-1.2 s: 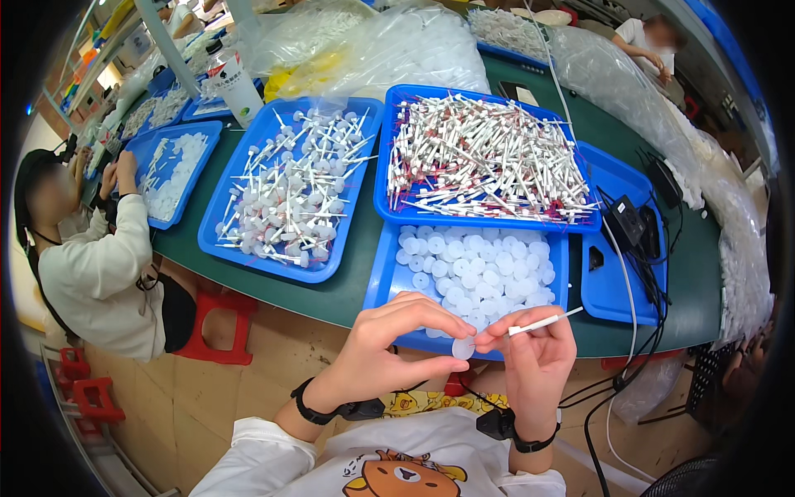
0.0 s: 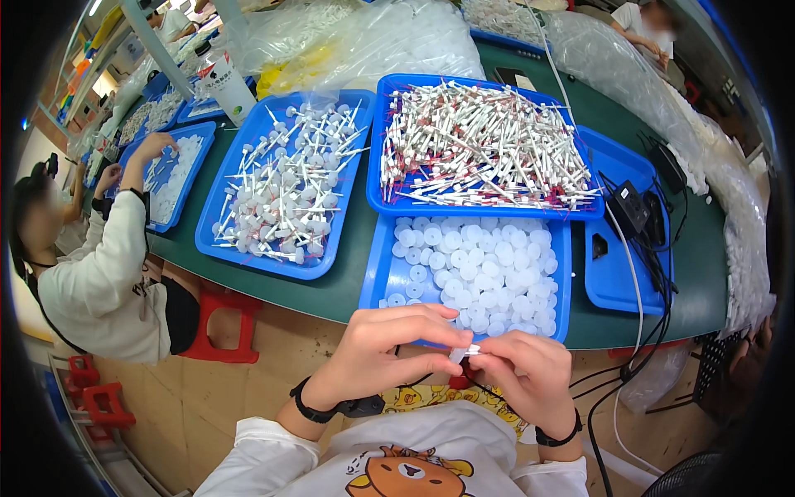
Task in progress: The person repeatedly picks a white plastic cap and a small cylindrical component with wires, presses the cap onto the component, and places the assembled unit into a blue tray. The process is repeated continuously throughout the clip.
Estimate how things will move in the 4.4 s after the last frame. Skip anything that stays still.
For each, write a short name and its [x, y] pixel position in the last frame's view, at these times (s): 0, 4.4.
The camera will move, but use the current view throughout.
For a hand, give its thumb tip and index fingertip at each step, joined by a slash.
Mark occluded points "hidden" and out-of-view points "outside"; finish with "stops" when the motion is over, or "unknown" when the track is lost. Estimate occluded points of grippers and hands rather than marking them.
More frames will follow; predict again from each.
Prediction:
left hand: [455, 363]/[459, 339] outside
right hand: [476, 356]/[478, 346] [574, 291]/[576, 272]

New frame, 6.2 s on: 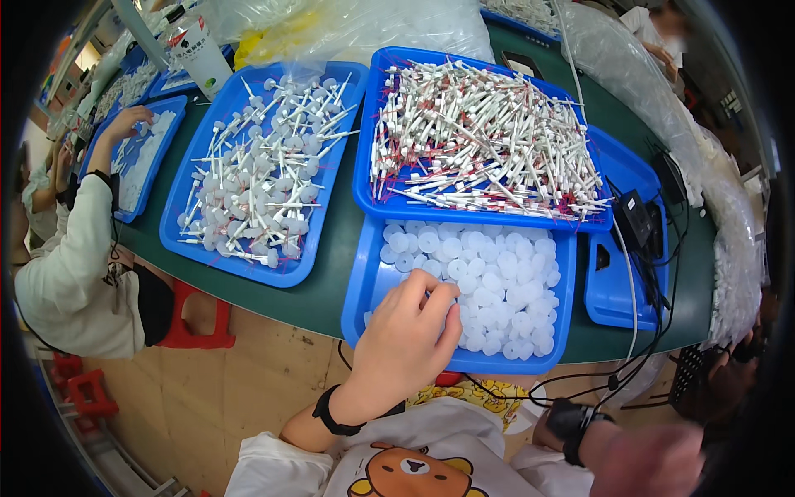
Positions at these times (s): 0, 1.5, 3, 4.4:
white plastic cap: hidden [443, 350] [461, 349] [478, 380]
white cylindrical component with wires: hidden [509, 366] [500, 380] [494, 381]
left hand: [451, 314]/[451, 296] [437, 352]/[427, 333] [453, 356]/[448, 333] [465, 393]/[486, 361]

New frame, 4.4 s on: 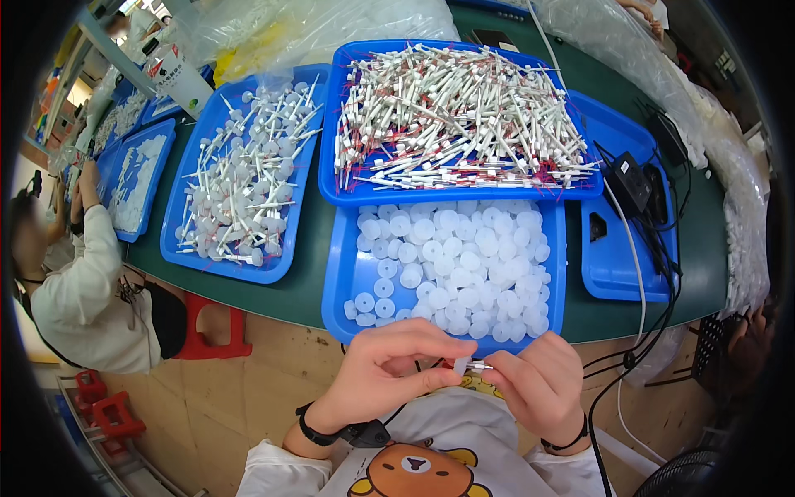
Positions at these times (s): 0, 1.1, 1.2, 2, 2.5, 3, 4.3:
white plastic cap: hidden hidden hidden hidden [391, 300] [409, 317] [438, 339]
white cylindrical component with wires: hidden hidden hidden [429, 107] [525, 241] [481, 374] [494, 355]
left hand: [450, 380]/[468, 345] [257, 223]/[238, 183] [281, 234]/[267, 197] [414, 292]/[414, 269] [411, 319]/[375, 287] [388, 315]/[399, 311] [432, 344]/[444, 323]
right hand: [480, 374]/[492, 361] [493, 379]/[484, 350] [493, 382]/[483, 356] [439, 113]/[448, 103] [542, 266]/[553, 253] [486, 384]/[492, 374] [504, 368]/[515, 355]

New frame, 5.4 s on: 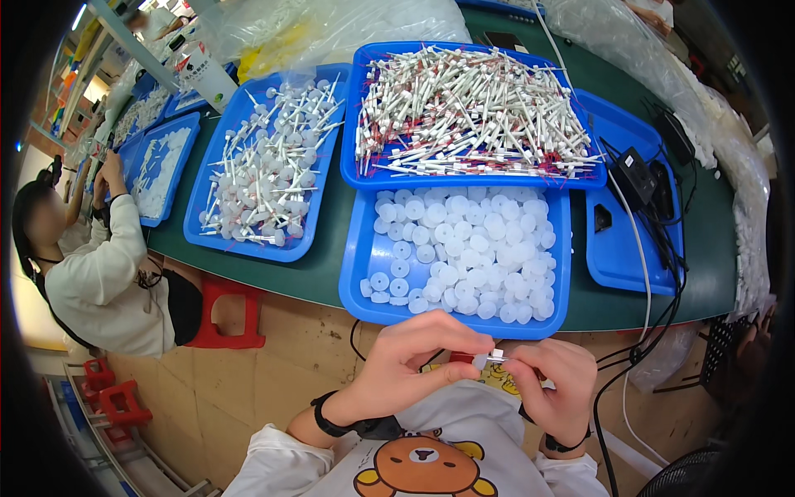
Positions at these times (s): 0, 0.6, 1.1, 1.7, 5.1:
white plastic cap: [479, 362] [458, 361] hidden hidden hidden
left hand: [470, 375]/[487, 345] [450, 368]/[461, 343] [313, 249]/[293, 204] [489, 330]/[500, 309] unknown
right hand: [501, 366]/[511, 358] [477, 359]/[468, 358] [577, 267]/[582, 247] [569, 253]/[575, 244] [566, 293]/[568, 291]

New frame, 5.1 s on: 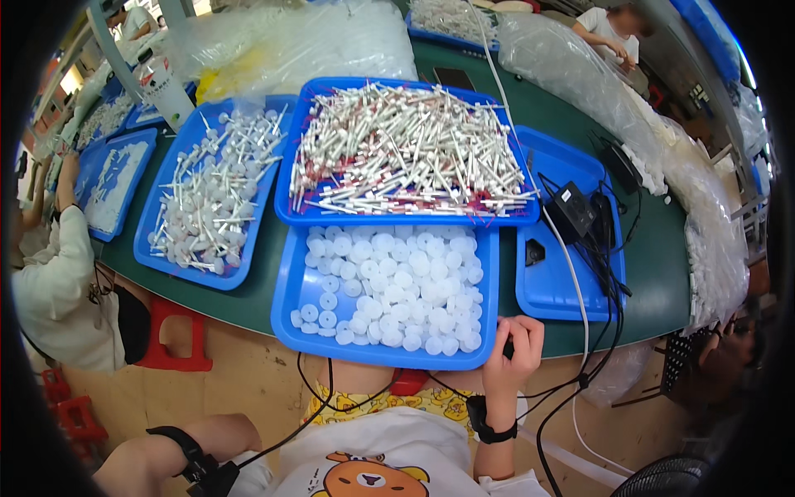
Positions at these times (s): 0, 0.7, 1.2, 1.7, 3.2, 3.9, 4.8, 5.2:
white plastic cap: hidden hidden hidden hidden [345, 315] [363, 382] [367, 413] [357, 402]
white cylindrical component with wires: hidden hidden hidden hidden [493, 308] [424, 403] [384, 417] [385, 405]
right hand: [500, 322]/[501, 321] [499, 321]/[502, 319] [501, 320]/[502, 319] [494, 321]/[497, 319] [468, 308]/[474, 297] [385, 400]/[400, 386] [382, 420]/[375, 415] [377, 402]/[366, 394]

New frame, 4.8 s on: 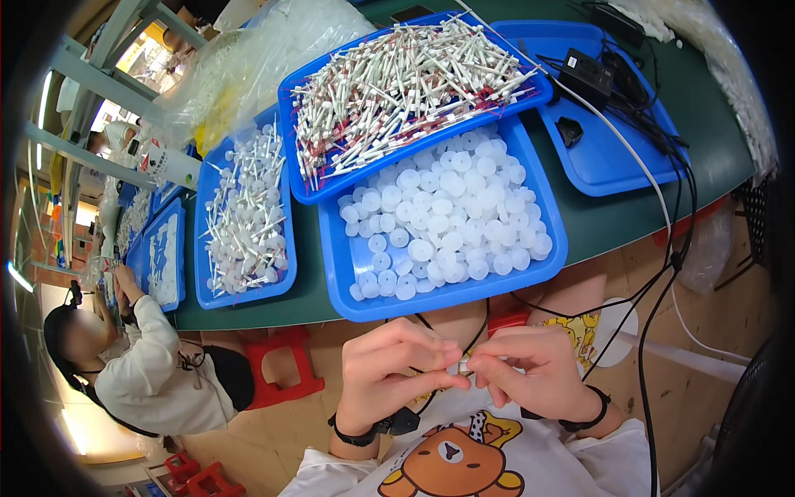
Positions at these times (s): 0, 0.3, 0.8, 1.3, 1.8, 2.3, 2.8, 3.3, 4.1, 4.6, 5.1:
white plastic cap: [452, 367] [439, 357] hidden hidden hidden hidden hidden hidden hidden hidden hidden
white plastic cap: hidden hidden hidden hidden hidden hidden hidden hidden [392, 244] [413, 276] [399, 288]
white cylindrical component with wires: hidden hidden hidden hidden hidden hidden hidden [410, 36] [471, 49] [460, 261] [470, 277]
left hand: [463, 381]/[451, 357] [443, 364]/[430, 338] [254, 246]/[213, 222] [368, 282]/[355, 258] [401, 299]/[358, 252] [399, 287]/[378, 261] [421, 273]/[414, 256] [413, 267]/[405, 243] [404, 257]/[390, 231] [407, 296]/[405, 252] [400, 311]/[381, 293]
right hand: [469, 369]/[462, 365] [462, 351]/[450, 346] [489, 385]/[488, 375] [537, 314]/[537, 307] [578, 269]/[572, 255] [535, 342]/[529, 326] [422, 92]/[423, 79] [408, 49]/[412, 39] [469, 59]/[450, 15] [498, 287]/[441, 258] [507, 297]/[452, 276]

